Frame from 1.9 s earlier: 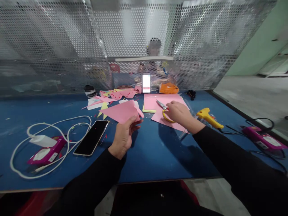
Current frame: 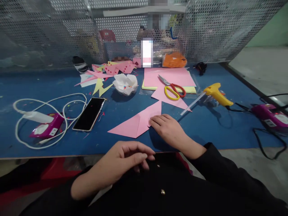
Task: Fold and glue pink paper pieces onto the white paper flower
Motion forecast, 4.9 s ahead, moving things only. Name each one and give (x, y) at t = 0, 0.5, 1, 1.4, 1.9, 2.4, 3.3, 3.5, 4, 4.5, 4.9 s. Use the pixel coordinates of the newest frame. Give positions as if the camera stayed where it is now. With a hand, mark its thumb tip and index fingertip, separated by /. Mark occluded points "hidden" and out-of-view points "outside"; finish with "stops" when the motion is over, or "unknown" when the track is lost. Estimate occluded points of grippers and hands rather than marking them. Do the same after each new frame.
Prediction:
folded pink paper piece: (140, 122) (144, 120) (142, 122) (142, 122) (142, 121) (142, 122) (142, 121) (143, 121) (142, 118) stops
left hand: (150, 152)/(153, 150) (145, 127)/(147, 123) (142, 123)/(145, 116) (146, 120)/(145, 117) (148, 118)/(145, 116) (145, 117)/(145, 115) (145, 118)/(146, 116) (146, 122)/(147, 123) (149, 133)/(149, 121) (147, 131)/(147, 120) (147, 132)/(146, 120)
right hand: (154, 126)/(148, 123) (154, 124)/(151, 123) (155, 120)/(154, 121) (156, 120)/(156, 115) (160, 119)/(159, 118) (155, 120)/(157, 123) (157, 120)/(158, 117) (157, 120)/(157, 116) (154, 127)/(152, 118) (153, 138)/(153, 121) (153, 139)/(155, 122)

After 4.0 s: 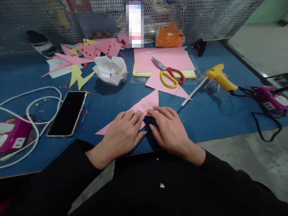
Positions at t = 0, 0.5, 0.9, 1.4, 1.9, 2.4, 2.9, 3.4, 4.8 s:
left hand: (146, 130)/(145, 115) (143, 128)/(142, 115) (143, 129)/(141, 115) (141, 131)/(141, 116) (143, 131)/(141, 116) (143, 131)/(141, 116) (144, 132)/(141, 117) (141, 129)/(138, 123) (129, 114)/(130, 116)
right hand: (151, 123)/(147, 112) (150, 137)/(150, 116) (151, 138)/(151, 117) (138, 138)/(141, 115) (142, 140)/(145, 114) (144, 141)/(145, 116) (145, 142)/(147, 116) (155, 118)/(148, 113) (156, 124)/(151, 120)

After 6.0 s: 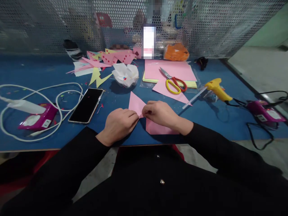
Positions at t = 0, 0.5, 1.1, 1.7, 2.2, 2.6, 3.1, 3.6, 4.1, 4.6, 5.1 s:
left hand: (138, 118)/(136, 120) (138, 112)/(134, 115) (133, 114)/(134, 116) (132, 113)/(132, 116) (135, 114)/(137, 113) (140, 121)/(144, 115) (141, 125)/(143, 116) (135, 127)/(137, 117) (144, 130)/(142, 115) (147, 129)/(145, 115) (148, 130)/(145, 115)
right hand: (147, 113)/(144, 115) (146, 113)/(144, 115) (146, 113)/(145, 115) (146, 113)/(146, 114) (148, 113)/(146, 114) (147, 113)/(146, 114) (150, 124)/(143, 114) (147, 128)/(144, 114) (147, 129)/(143, 115) (154, 120)/(146, 111) (151, 123)/(145, 117)

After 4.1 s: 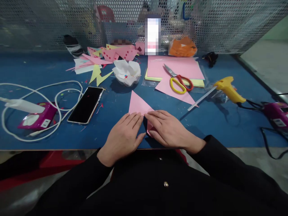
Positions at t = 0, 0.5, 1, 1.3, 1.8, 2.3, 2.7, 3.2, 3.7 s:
left hand: (145, 133)/(143, 117) (148, 131)/(146, 116) (150, 133)/(147, 116) (153, 133)/(146, 117) (151, 136)/(142, 116) (159, 134)/(144, 115) (152, 138)/(139, 117) (157, 137)/(148, 117) (159, 138)/(148, 117)
right hand: (148, 132)/(145, 116) (156, 122)/(148, 113) (152, 126)/(146, 118) (151, 128)/(145, 117) (151, 127)/(146, 117) (152, 127)/(145, 117) (152, 126)/(146, 117) (158, 118)/(151, 114) (156, 120)/(149, 116)

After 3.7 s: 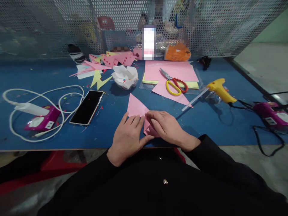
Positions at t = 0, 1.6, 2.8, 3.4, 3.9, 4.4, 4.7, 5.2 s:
folded pink paper piece: (146, 118) (148, 115) (139, 118) stops
yellow hot glue gun: (219, 89) hidden (153, 105) (153, 112) stops
left hand: (156, 138)/(146, 118) (143, 105)/(145, 107) (135, 111)/(135, 112) (136, 108)/(134, 110) stops

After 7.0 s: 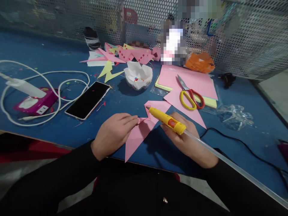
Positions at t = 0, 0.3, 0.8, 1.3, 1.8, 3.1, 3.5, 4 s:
left hand: (136, 126)/(141, 121) (142, 140)/(142, 121) (147, 147)/(142, 121) (161, 153)/(142, 122) (163, 149)/(145, 123) (151, 149)/(144, 125) (154, 147)/(143, 119) (146, 147)/(139, 117)

